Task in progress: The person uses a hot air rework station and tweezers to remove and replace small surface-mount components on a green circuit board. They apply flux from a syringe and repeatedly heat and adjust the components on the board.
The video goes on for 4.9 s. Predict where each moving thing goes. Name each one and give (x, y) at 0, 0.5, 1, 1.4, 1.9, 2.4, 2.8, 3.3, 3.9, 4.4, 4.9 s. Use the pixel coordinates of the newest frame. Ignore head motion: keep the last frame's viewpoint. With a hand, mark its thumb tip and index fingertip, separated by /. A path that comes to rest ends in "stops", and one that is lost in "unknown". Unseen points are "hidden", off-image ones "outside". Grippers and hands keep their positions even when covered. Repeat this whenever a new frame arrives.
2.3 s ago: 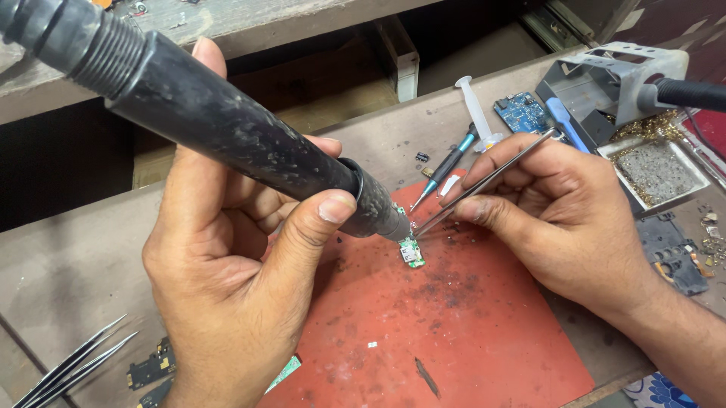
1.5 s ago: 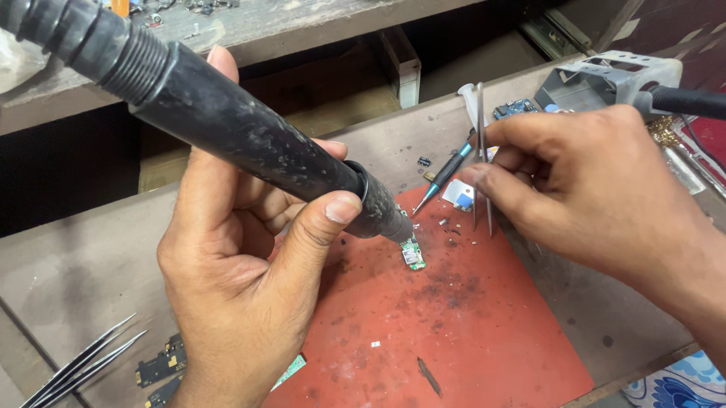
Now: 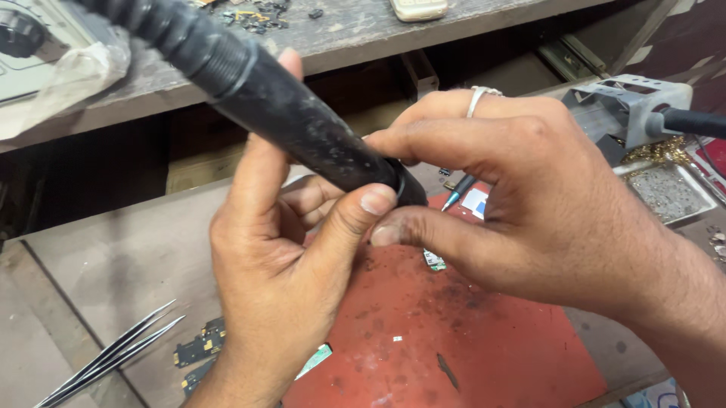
black hot air gun: (304, 127) (284, 129) (301, 142) (276, 160) (281, 154) (284, 153) (300, 147) (298, 148) (293, 149) (319, 134) (325, 135)
dark fine-tipped tweezers: (123, 355) (123, 355) (136, 348) (148, 342) (198, 298) (318, 256) (300, 263) (293, 265) (278, 269) (369, 331) (370, 307)
dark fine-tipped tweezers: (116, 345) (116, 345) (128, 340) (139, 336) (197, 292) (323, 241) (304, 243) (293, 245) (280, 245) (250, 264) (250, 264)
left hand: (385, 188)/(281, 60) (361, 203)/(319, 103) (185, 267)/(192, 219) (139, 362)/(126, 333) (165, 331)/(160, 315) (273, 278)/(292, 257) (283, 288)/(279, 257) (252, 284)/(251, 279) (254, 289)/(246, 279) (346, 310)/(368, 290) (314, 258)/(323, 224)
right hand: (397, 228)/(367, 149) (369, 243)/(336, 173) (334, 241)/(324, 184) (311, 256)/(298, 215) (318, 255)/(308, 205) (332, 252)/(320, 198) (346, 250)/(337, 193) (346, 248)/(332, 193) (341, 247)/(327, 192) (368, 239)/(349, 171) (383, 235)/(361, 169)

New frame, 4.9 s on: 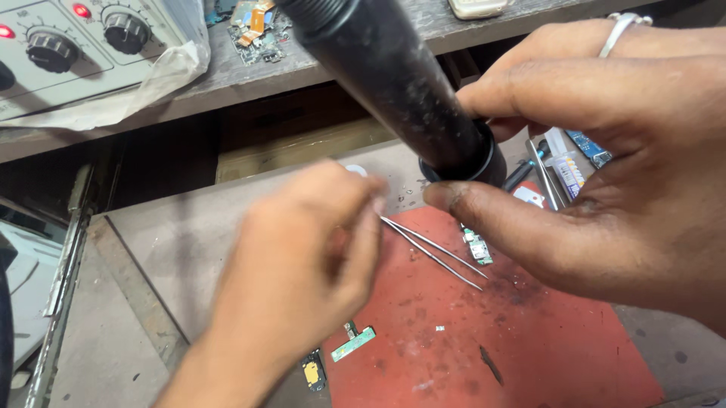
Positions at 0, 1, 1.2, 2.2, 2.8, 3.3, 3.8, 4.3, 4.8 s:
black hot air gun: (403, 91) (264, 88) (255, 78) (363, 78) (363, 78) (357, 76) (397, 82) (402, 84) (396, 90)
dark fine-tipped tweezers: (433, 249) (433, 249) (458, 231) (539, 170) (523, 159) (528, 171) (576, 140) (575, 157) (576, 160)
small green circuit board: (476, 244) (476, 244) (476, 244) (476, 244) (478, 217) (480, 209) (490, 201) stops
left hand: (372, 217)/(382, 186) (328, 122)/(322, 86) (330, 118)/(325, 88) (429, 134)/(418, 105) (430, 132)/(415, 104) (424, 133)/(409, 102) (457, 129)/(442, 97) (463, 133)/(443, 103) (458, 135)/(439, 102)
right hand: (447, 187)/(433, 122) (444, 229)/(444, 214) (439, 240)/(442, 232) (536, 199)/(527, 184) (518, 202)/(507, 189) (520, 218)/(504, 201) (566, 173)/(570, 146) (568, 191)/(578, 159) (568, 189)/(568, 171)

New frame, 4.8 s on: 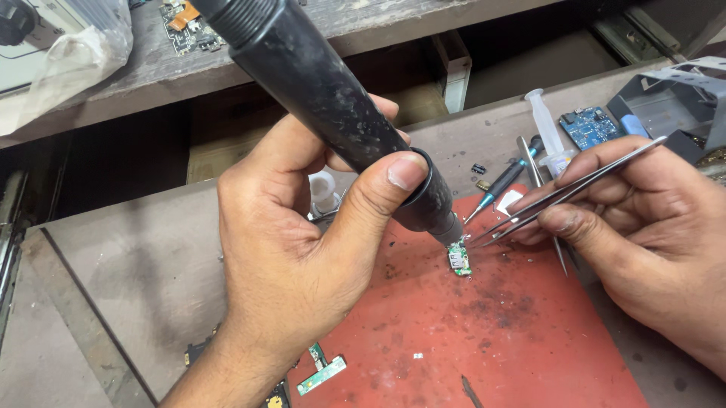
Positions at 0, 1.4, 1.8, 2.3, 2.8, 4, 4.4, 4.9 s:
black hot air gun: (332, 104) (337, 107) (338, 110) stops
dark fine-tipped tweezers: (569, 190) (568, 199) (567, 199) (569, 199) (570, 202) (568, 201) (568, 202) (569, 212)
left hand: (416, 162)/(392, 117) (423, 169)/(394, 123) (423, 175)/(394, 126) (423, 171)/(398, 125) stops
right hand: (557, 205)/(558, 184) (555, 213)/(549, 196) (554, 214)/(549, 198) (553, 215)/(550, 197) (551, 216)/(546, 199) (551, 216)/(547, 199) (550, 221)/(546, 202) (546, 230)/(544, 208)

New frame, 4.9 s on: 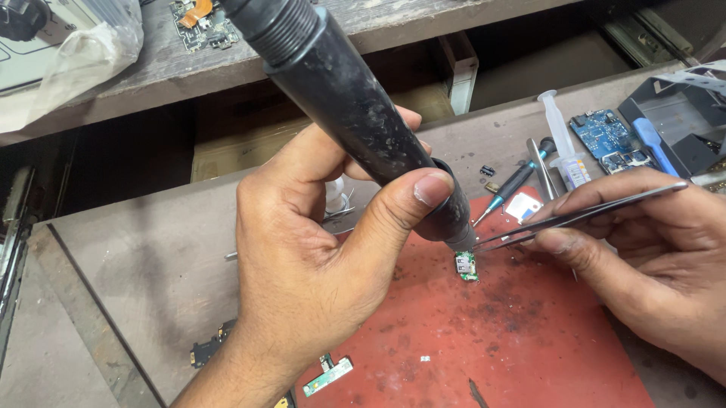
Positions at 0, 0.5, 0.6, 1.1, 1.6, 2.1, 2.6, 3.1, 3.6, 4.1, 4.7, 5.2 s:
black hot air gun: (357, 117) (358, 118) (358, 118) (350, 115) (349, 115) (350, 117) (348, 118) (334, 111) (347, 116) (344, 118) (303, 104) (333, 113)
dark fine-tipped tweezers: (580, 216) (581, 216) (581, 216) (611, 206) (617, 206) (611, 205) (615, 207) (613, 201) (612, 202) (614, 202) (613, 203) (600, 210)
left hand: (441, 180)/(416, 132) (442, 181)/(416, 133) (442, 181)/(416, 134) (436, 175)/(414, 124) (437, 177)/(412, 128) (436, 177)/(415, 126) (434, 175)/(414, 125) (430, 171)/(405, 120) (437, 178)/(414, 131) (437, 179)/(412, 132) (400, 173)/(381, 129) (422, 180)/(402, 140)
right hand: (555, 234)/(554, 212) (559, 231)/(557, 209) (560, 232)/(557, 210) (583, 221)/(601, 190) (577, 226)/(588, 193) (571, 224)/(582, 193) (577, 228)/(595, 193) (585, 216)/(608, 180) (582, 216)/(604, 182) (581, 218)/(601, 183) (586, 223)/(601, 187) (578, 236)/(587, 204)

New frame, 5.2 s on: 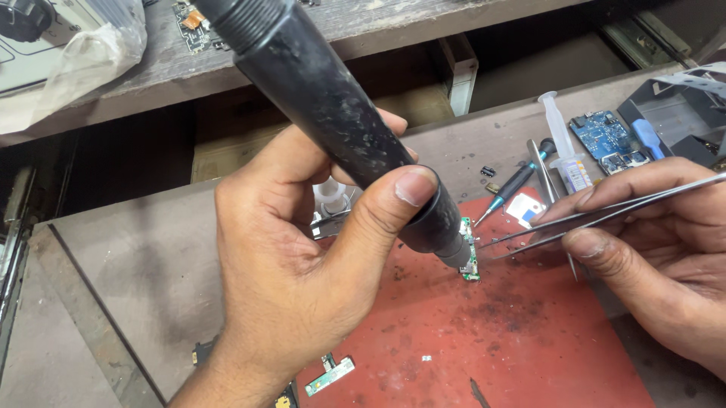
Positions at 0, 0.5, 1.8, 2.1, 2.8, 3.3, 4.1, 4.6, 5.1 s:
black hot air gun: (335, 116) (346, 124) (321, 111) stops
dark fine-tipped tweezers: (601, 212) (603, 218) (565, 274) (559, 274) (559, 281) stops
flux syringe with blue label: (573, 171) (573, 171) (573, 171) (573, 171) (576, 185) (642, 144) (592, 223) (593, 228) (596, 237)
left hand: (423, 181)/(403, 142) (433, 183)/(408, 139) (418, 168)/(391, 124) (418, 170)/(392, 118) (417, 169)/(393, 117) (416, 168)/(392, 119) (407, 171)/(389, 128) stops
right hand: (581, 237)/(589, 205) (579, 243)/(587, 208) (548, 276)/(566, 277) (542, 288)/(549, 272) (578, 189)/(598, 110) (648, 160)/(632, 137) (583, 242)/(569, 209) (586, 247)/(572, 215) (589, 258)/(577, 221)

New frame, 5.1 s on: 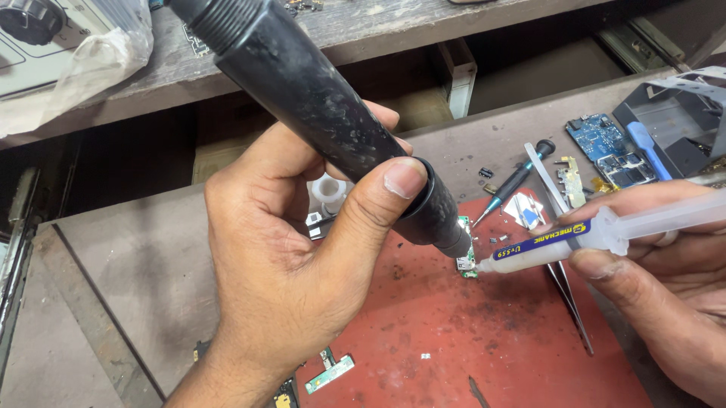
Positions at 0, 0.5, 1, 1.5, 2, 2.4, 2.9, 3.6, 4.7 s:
flux syringe with blue label: (596, 232) (607, 238) (613, 226) (608, 227) (606, 225) (606, 220) (603, 218) (590, 211) (594, 197)
right hand: (590, 256)/(577, 219) (599, 255)/(587, 223) (606, 244)/(609, 206) (601, 247)/(597, 213) (597, 244)/(596, 211) (595, 240)/(592, 211) (595, 237)/(588, 210) (580, 228)/(571, 204) (580, 201)/(596, 161)

